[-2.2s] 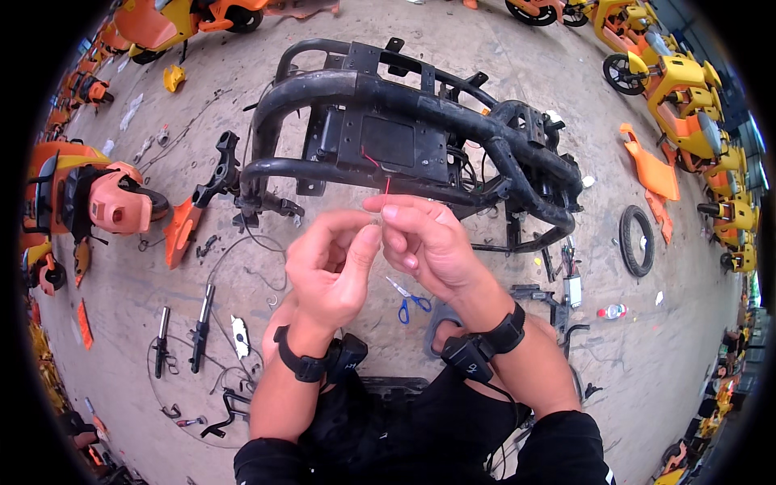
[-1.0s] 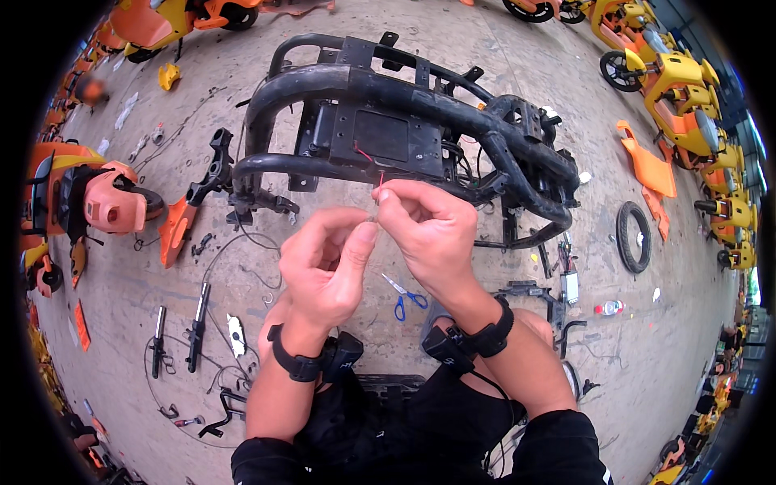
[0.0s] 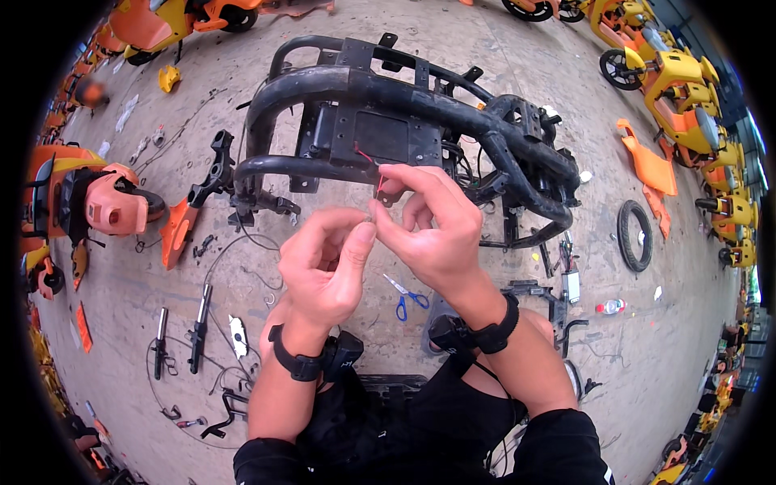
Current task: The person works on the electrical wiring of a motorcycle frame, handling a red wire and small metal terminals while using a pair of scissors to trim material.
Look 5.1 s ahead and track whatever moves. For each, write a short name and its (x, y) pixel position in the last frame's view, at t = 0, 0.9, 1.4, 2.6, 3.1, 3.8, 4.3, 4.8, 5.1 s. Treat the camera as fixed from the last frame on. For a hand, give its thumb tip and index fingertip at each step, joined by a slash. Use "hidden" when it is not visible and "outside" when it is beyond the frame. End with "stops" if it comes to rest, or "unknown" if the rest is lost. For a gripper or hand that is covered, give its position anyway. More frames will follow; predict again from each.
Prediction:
thin red wire with bare metal end: (380, 179) (370, 160) (379, 171) (381, 160) (381, 159) (391, 173) (394, 176) stops
left hand: (366, 226)/(361, 220) (380, 234)/(376, 222) (388, 229)/(384, 225) (392, 234)/(386, 224) (388, 232)/(382, 222) (387, 231)/(381, 223) (383, 234)/(378, 226) (378, 237)/(372, 230) (376, 236)/(371, 227)
right hand: (380, 204)/(384, 175) (395, 199)/(390, 183) (416, 191)/(415, 178) (416, 198)/(408, 174) (417, 191)/(414, 167) (413, 201)/(412, 179) (403, 196)/(388, 194) (394, 198)/(383, 195) (389, 200)/(383, 196)

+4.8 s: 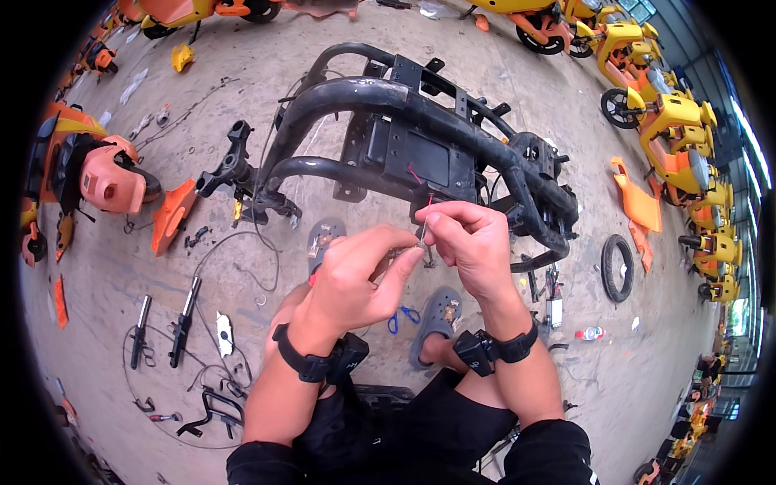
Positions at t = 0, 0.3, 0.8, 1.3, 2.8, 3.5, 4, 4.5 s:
left hand: (415, 252)/(412, 245) (413, 250)/(411, 242) (412, 249)/(408, 240) (404, 240)/(399, 234) (402, 245)/(397, 240) (403, 252)/(400, 247) (425, 250)/(424, 245) (418, 247)/(415, 242)
right hand: (430, 216)/(418, 213) (424, 218)/(418, 213) (430, 210)/(430, 203) (447, 210)/(461, 197) (430, 215)/(443, 185) (449, 207)/(446, 197) (404, 167)/(416, 165) (468, 162)/(463, 168)

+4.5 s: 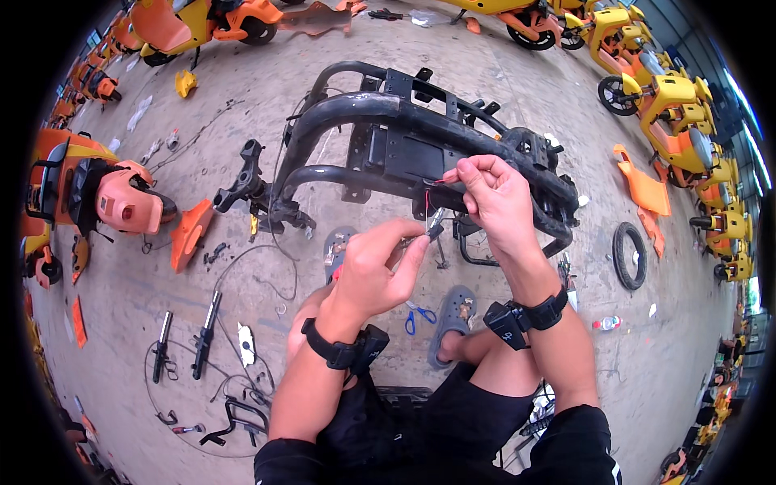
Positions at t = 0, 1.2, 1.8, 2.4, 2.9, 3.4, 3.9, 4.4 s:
left hand: (422, 240)/(419, 236) (408, 240)/(407, 238) (406, 243)/(406, 240) (419, 238)/(418, 232) (412, 243)/(410, 239) (408, 242)/(405, 238) (409, 242)/(405, 237) (401, 239)/(397, 233)
right hand: (460, 160)/(457, 166) (437, 200)/(441, 199) (459, 177)/(457, 170) (457, 172)/(455, 173) (437, 207)/(440, 204) (428, 214)/(423, 201) (435, 219)/(435, 200) (432, 202)/(442, 190)

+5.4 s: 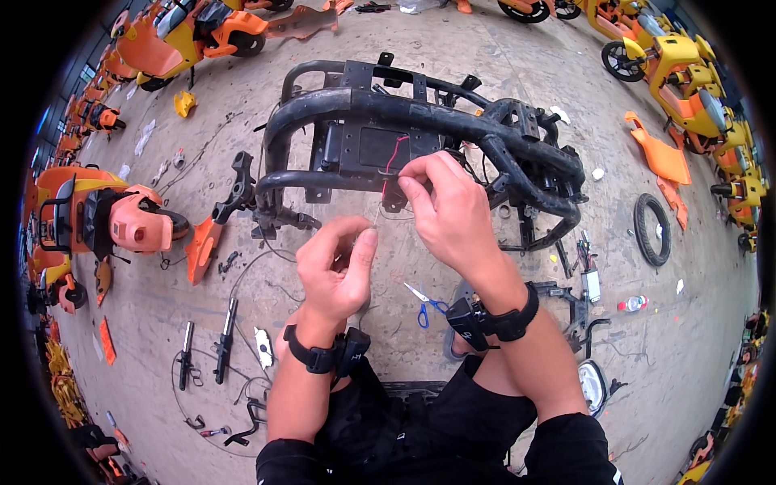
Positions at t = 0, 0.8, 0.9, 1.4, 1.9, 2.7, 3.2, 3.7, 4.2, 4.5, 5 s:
left hand: (371, 231)/(366, 228) (388, 242)/(387, 234) (391, 240)/(390, 234) (391, 237)/(388, 231) (390, 238)/(387, 232) (380, 241)/(378, 234) (378, 237)/(377, 234) (382, 239)/(376, 230) (383, 239)/(379, 229) (381, 235)/(377, 231) (375, 236)/(372, 232)
right hand: (407, 181)/(410, 180) (405, 182)/(403, 164) (408, 177)/(402, 153) (393, 151)/(391, 135) (391, 158)/(391, 142) (401, 205)/(399, 186) (394, 205)/(386, 189) stops

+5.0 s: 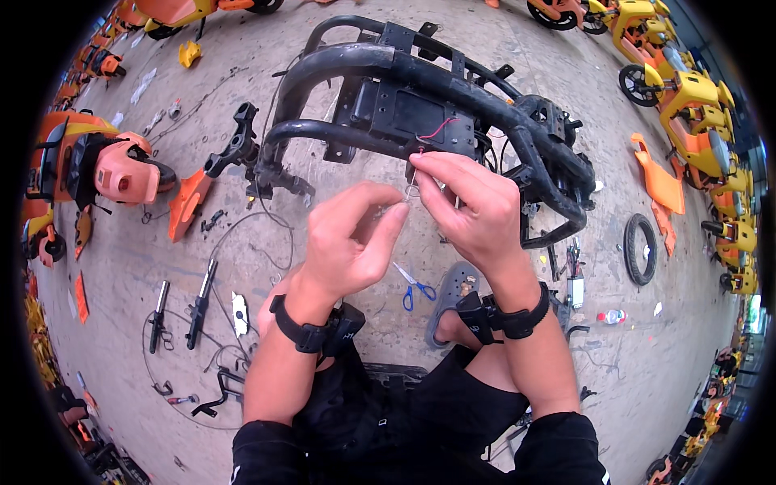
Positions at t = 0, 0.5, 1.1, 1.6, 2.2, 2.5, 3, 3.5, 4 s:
left hand: (396, 206)/(393, 202) (402, 207)/(402, 202) (403, 208)/(403, 202) (408, 210)/(405, 201) (404, 214)/(402, 203) (408, 211)/(405, 202) (407, 212)/(403, 204) (406, 210)/(403, 201) (421, 214)/(419, 205)
right hand: (422, 176)/(422, 161) (421, 165)/(426, 139) (424, 167)/(421, 143) (424, 168)/(426, 147) (429, 171)/(424, 150) (424, 172)/(416, 145) (431, 169)/(422, 145) (432, 175)/(428, 167) (443, 184)/(442, 173)

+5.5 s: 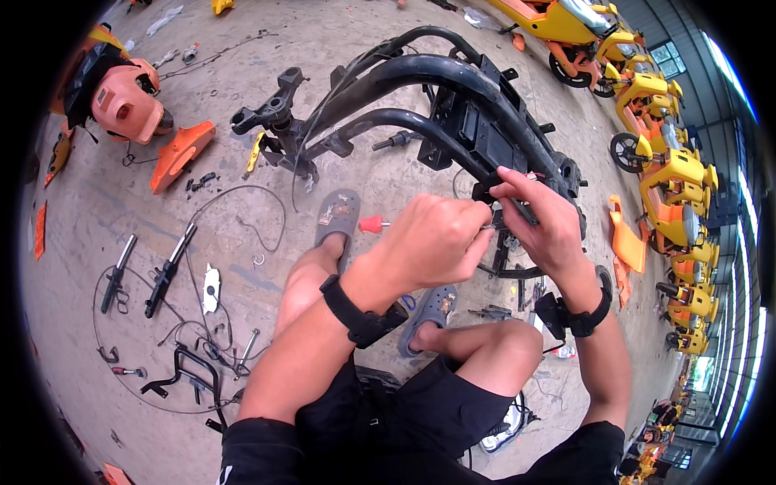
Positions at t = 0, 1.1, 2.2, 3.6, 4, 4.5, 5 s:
thin red wire with bare metal end: hidden (530, 171) (522, 177) hidden hidden (478, 171) hidden
left hand: (481, 233)/(480, 225) (480, 232)/(480, 224) (478, 232)/(479, 222) (472, 230)/(473, 224) (472, 230)/(473, 224) (445, 209)/(445, 200) (439, 200)/(446, 188)
right hand: (508, 202)/(503, 169) (507, 198)/(505, 162) (506, 201)/(496, 173) (502, 199)/(478, 166) (508, 195)/(493, 164) (479, 225)/(478, 204) (466, 220)/(464, 209)

